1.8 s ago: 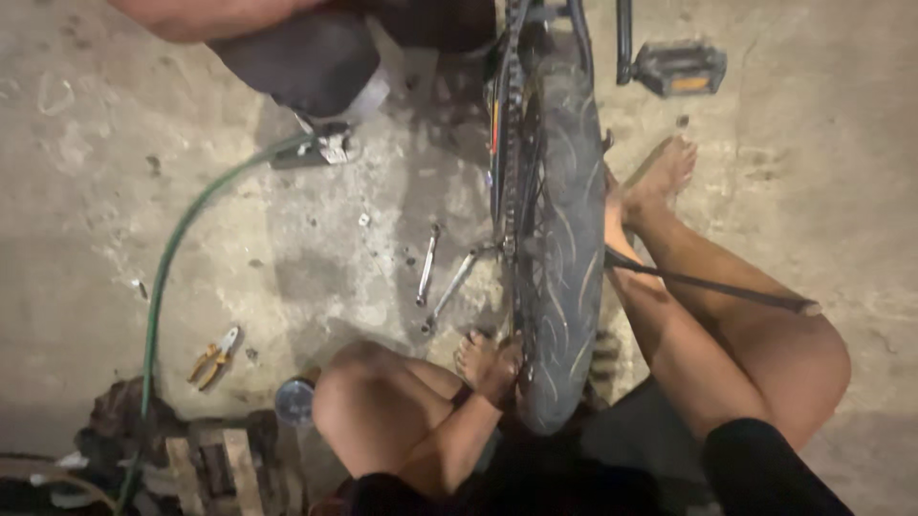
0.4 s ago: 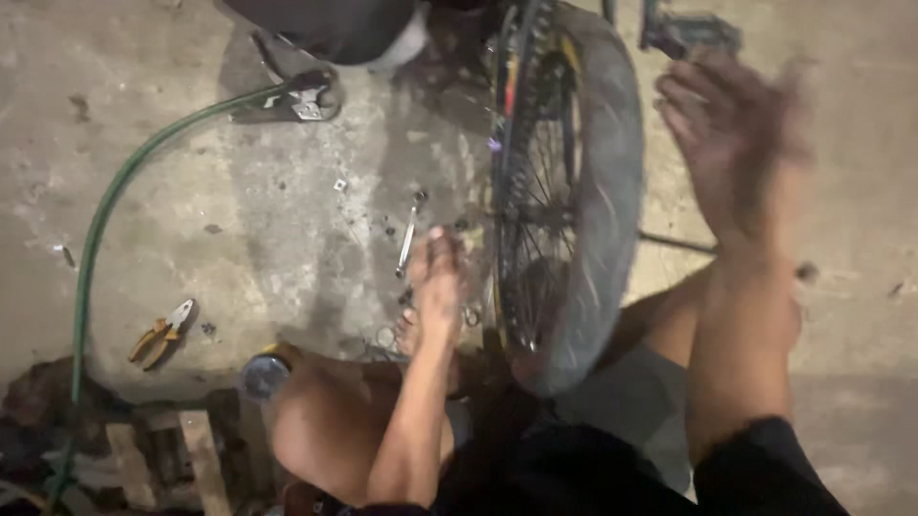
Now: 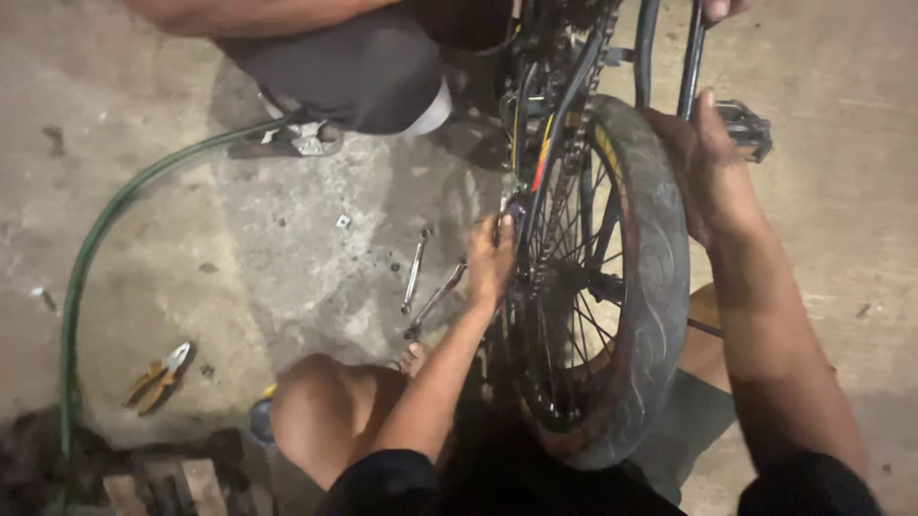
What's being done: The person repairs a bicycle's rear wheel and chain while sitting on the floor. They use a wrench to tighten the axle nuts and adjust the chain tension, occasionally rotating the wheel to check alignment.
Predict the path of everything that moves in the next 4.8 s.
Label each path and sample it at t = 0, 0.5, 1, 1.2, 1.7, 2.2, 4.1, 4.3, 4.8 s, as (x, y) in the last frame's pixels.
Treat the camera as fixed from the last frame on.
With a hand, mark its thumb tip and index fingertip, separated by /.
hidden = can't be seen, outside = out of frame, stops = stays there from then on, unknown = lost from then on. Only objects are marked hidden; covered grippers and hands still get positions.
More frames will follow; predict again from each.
black and red bicycle: (602, 215) (604, 215) (579, 213) (566, 199) (551, 202) (590, 238) (587, 227) (594, 206) (611, 239)
silver combination wrench: (503, 215) (539, 182) (506, 182) (479, 185) (464, 184) (468, 200) (499, 204) (495, 205) (465, 200)
left hand: (507, 208)/(499, 204) (552, 182)/(542, 165) (526, 187)/(518, 172) (500, 191)/(496, 179) (475, 191)/(484, 181) (485, 202)/(484, 186) (519, 208)/(495, 187) (517, 199)/(497, 181) (490, 183)/(479, 176)
right hand: (712, 97)/(638, 113) (663, 128)/(651, 117) (791, 316)/(816, 280) (797, 361)/(835, 331) (763, 338)/(760, 275) (630, 164)/(634, 122) unknown

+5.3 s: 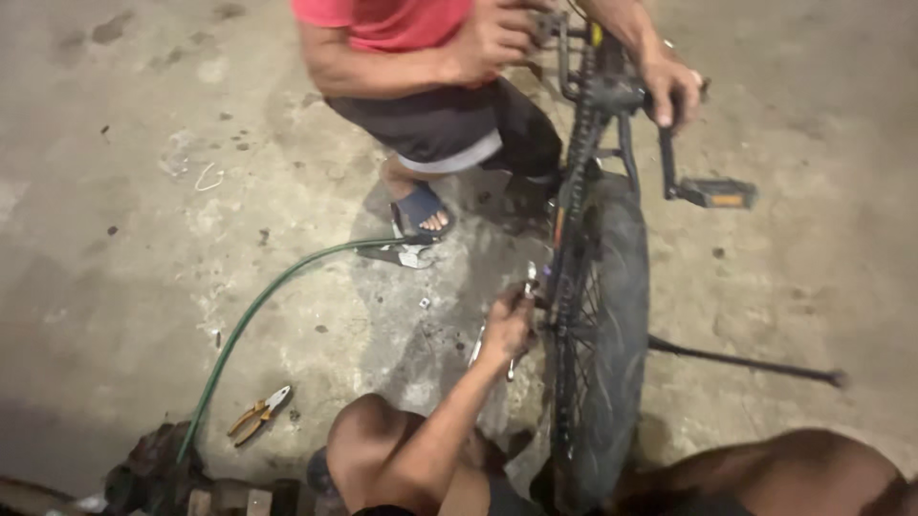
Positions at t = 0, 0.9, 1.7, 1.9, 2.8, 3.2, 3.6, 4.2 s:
silver combination wrench: (524, 308) (534, 290) (520, 325) (520, 324) (516, 326) (491, 333) (482, 326) (477, 324)
left hand: (529, 295)/(534, 288) (548, 294)/(549, 281) (526, 301)/(528, 284) (525, 299)/(527, 282) (515, 299)/(517, 282) (490, 302)/(490, 287) (475, 297)/(480, 284) (475, 297)/(480, 284)
right hand: (854, 409)/(905, 388) (880, 423)/(883, 412) outside outside outside (909, 472)/outside (896, 470)/(914, 458) (892, 472)/(907, 457)

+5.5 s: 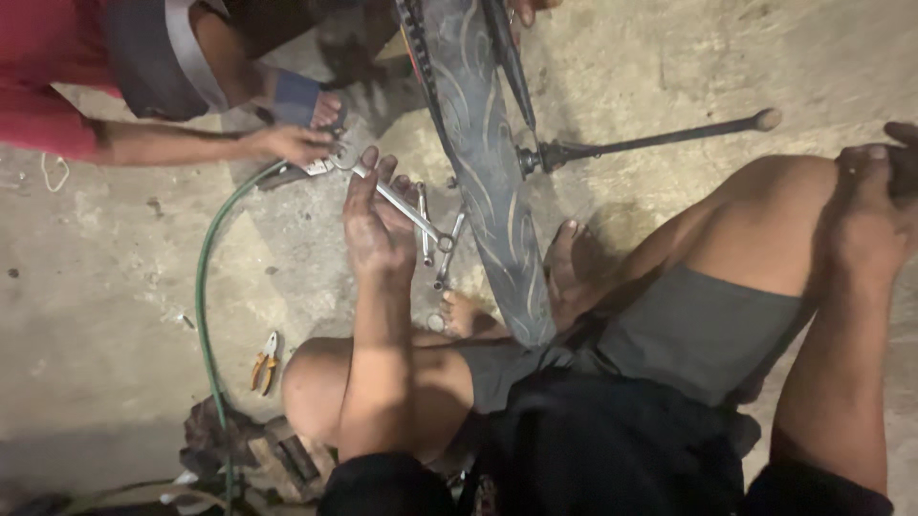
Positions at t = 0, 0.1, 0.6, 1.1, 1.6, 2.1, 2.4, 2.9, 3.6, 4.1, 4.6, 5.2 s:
black and red bicycle: (476, 129) (476, 129) (476, 129) (476, 129) (476, 129) (476, 129) (476, 129) (476, 129) (476, 129) outside outside outside
silver combination wrench: (394, 201) (390, 196) (405, 144) (413, 220) (438, 173) (417, 219) (383, 314) (481, 271) (547, 246) (499, 165) (442, 70) outside
left hand: (369, 174)/(371, 152) (370, 170)/(364, 145) (391, 124)/(388, 97) (399, 209)/(398, 194) (432, 162)/(434, 151) (423, 210)/(420, 201) (378, 303)/(412, 292) (214, 312)/(232, 275) outside outside (478, 9)/(465, 2) outside
right hand: (869, 161)/(881, 132) (859, 155)/(873, 127) (686, 58)/(683, 21) (656, 43)/(650, 24) (765, 77)/(739, 64) (757, 75)/(748, 59) (728, 316)/(681, 276) (488, 316)/(494, 297) (526, 246)/(563, 256) (463, 214)/(497, 239) (410, 108)/(417, 145) (467, 17)/(461, 70)

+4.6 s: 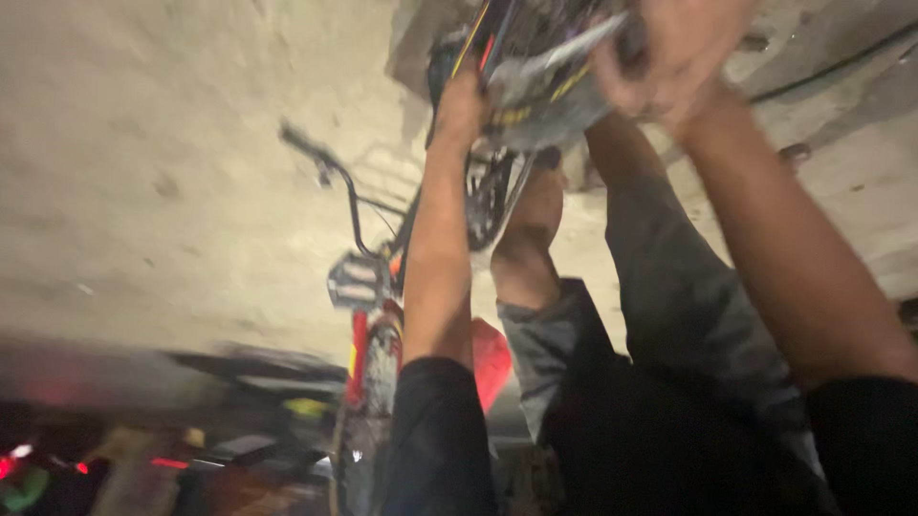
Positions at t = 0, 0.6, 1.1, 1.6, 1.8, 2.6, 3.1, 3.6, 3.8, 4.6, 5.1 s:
black and red bicycle: (466, 172) (494, 168) (476, 159) (458, 144) (456, 158) (473, 99) (477, 92) (483, 103) (488, 95) (507, 82) (508, 78)
silver combination wrench: (574, 50) (531, 102) (745, 109) (576, 122) (567, 72) outside outside outside outside outside outside
left hand: (491, 44)/(485, 50) (489, 60)/(468, 62) (481, 58)/(463, 44) (459, 39)/(448, 34) (462, 53)/(455, 39) (471, 30)/outside (478, 11)/outside (479, 16)/outside (465, 3)/outside outside outside
right hand: (616, 48)/(646, 21) (562, 86)/(593, 61) (727, 95)/(719, 113) (558, 143)/(551, 147) (544, 93)/(543, 77) (560, 1)/(553, 7) (558, 1)/(554, 4) (567, 5)/(564, 10) (571, 5)/(567, 11) outside outside

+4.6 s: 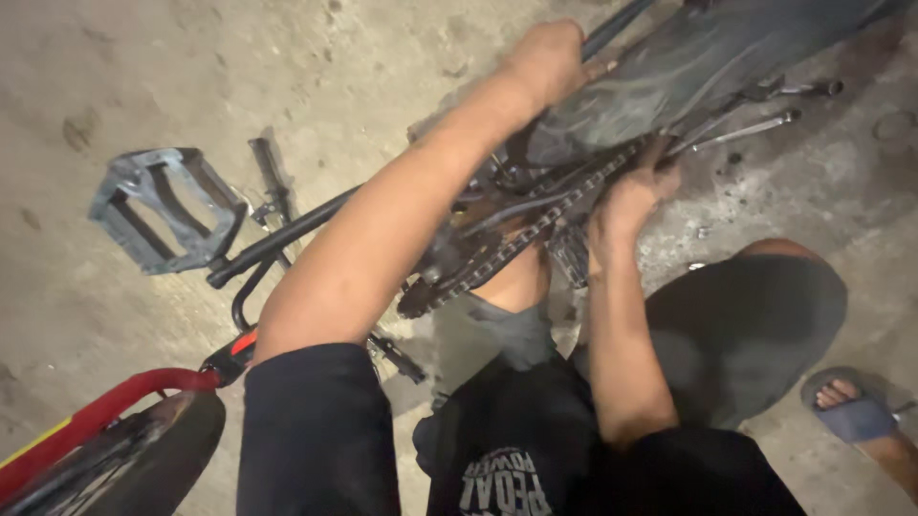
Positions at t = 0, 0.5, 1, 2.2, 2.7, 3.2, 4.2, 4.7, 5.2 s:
black and red bicycle: (524, 179) (523, 183) (533, 173) hidden hidden (511, 197) (507, 119) (513, 120) (509, 130)
silver combination wrench: (696, 132) (707, 124) (711, 171) (742, 203) (724, 164) (834, 157) (666, 161) (668, 120) (646, 121)
left hand: (629, 64)/(582, 48) (580, 58)/(570, 48) (576, 61)/(560, 55) unknown
right hand: (663, 127)/(656, 111) (653, 136)/(657, 118) (696, 191)/(660, 195) (754, 217)/(713, 206) (724, 187)/(696, 177) (806, 214)/(814, 170) (668, 167)/(672, 152) (661, 130)/(682, 123) (637, 131)/(679, 91)

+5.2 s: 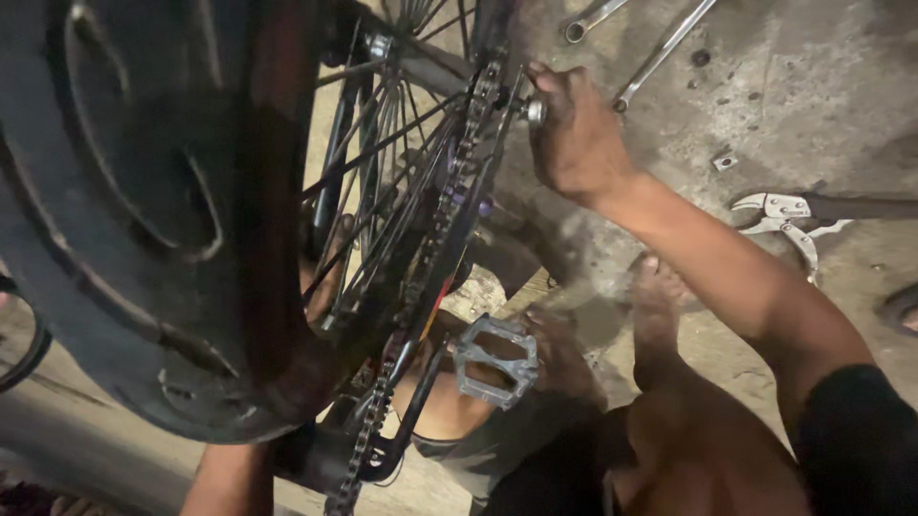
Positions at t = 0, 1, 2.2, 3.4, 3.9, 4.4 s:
black and red bicycle: (366, 272) (367, 275) (393, 268) (397, 268) (394, 270) (390, 274)
silver combination wrench: (538, 115) (534, 99) (595, 9) (540, 149) (532, 178) hidden
left hand: (298, 297)/(295, 285) (339, 225)/(313, 203) (370, 252)/(345, 188) (322, 238)/(322, 174) (347, 251)/(370, 225) (315, 238)/(325, 169)
right hand: (544, 122)/(543, 66) (532, 120)/(541, 88) outside (524, 215)/(556, 149) (511, 273)/(514, 246) unknown

